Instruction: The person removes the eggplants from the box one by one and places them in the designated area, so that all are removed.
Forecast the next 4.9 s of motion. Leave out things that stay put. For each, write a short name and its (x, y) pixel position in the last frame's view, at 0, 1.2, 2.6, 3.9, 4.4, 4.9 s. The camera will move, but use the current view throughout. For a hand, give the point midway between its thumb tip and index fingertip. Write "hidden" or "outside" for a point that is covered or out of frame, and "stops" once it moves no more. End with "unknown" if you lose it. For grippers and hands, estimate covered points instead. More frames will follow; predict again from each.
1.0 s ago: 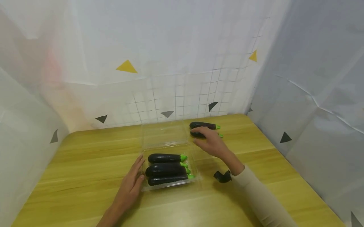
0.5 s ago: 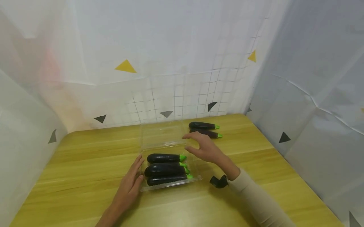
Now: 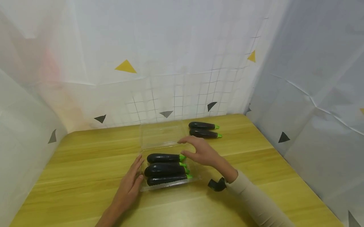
dark purple eggplant with green stem: (168, 168) (168, 168) (167, 167) (169, 160) (172, 155) (175, 151)
right hand: (183, 148) (174, 163) (172, 166) (175, 161) (178, 156) (182, 152)

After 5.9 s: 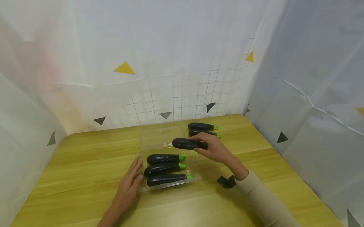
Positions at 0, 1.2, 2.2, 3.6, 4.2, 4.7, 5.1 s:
dark purple eggplant with green stem: (190, 144) (199, 138) (203, 138) (205, 140) stops
right hand: (196, 145) (205, 139) (209, 139) (211, 141) stops

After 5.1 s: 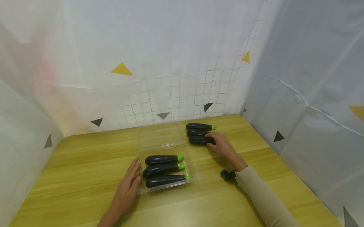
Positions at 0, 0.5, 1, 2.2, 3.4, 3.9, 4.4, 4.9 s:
right hand: (210, 141) (209, 141) (208, 142) (201, 141) (182, 152) (174, 155) (171, 159) (170, 164)

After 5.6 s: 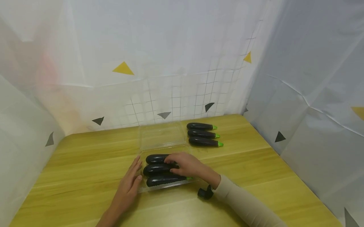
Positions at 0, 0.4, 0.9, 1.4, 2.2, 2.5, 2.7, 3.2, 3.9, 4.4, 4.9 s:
dark purple eggplant with green stem: (163, 169) (162, 169) (162, 168) (162, 166) (165, 159) (167, 155) (169, 152) (175, 151) (183, 148) (189, 146) (193, 144)
right hand: (171, 167) (171, 167) (171, 166) (171, 165) (175, 158) (177, 154) (179, 153) (184, 151) (193, 149) (199, 147) (204, 146)

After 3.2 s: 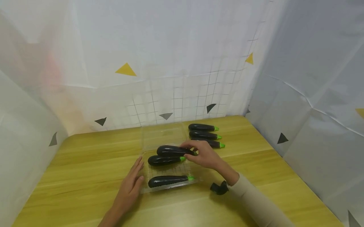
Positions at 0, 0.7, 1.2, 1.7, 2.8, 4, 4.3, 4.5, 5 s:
dark purple eggplant with green stem: (176, 151) (185, 149) (190, 147) (195, 145) (205, 145) (207, 151) stops
right hand: (186, 152) (194, 150) (200, 148) (206, 147) (215, 145) (215, 151) stops

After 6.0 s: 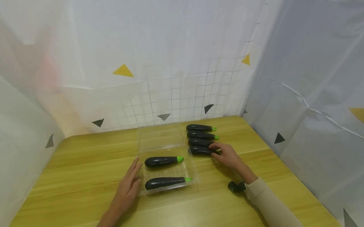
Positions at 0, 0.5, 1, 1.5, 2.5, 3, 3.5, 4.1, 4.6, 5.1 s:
right hand: (214, 151) (213, 150) (206, 148) (198, 148) (183, 152) (178, 155) (174, 158) (173, 160) stops

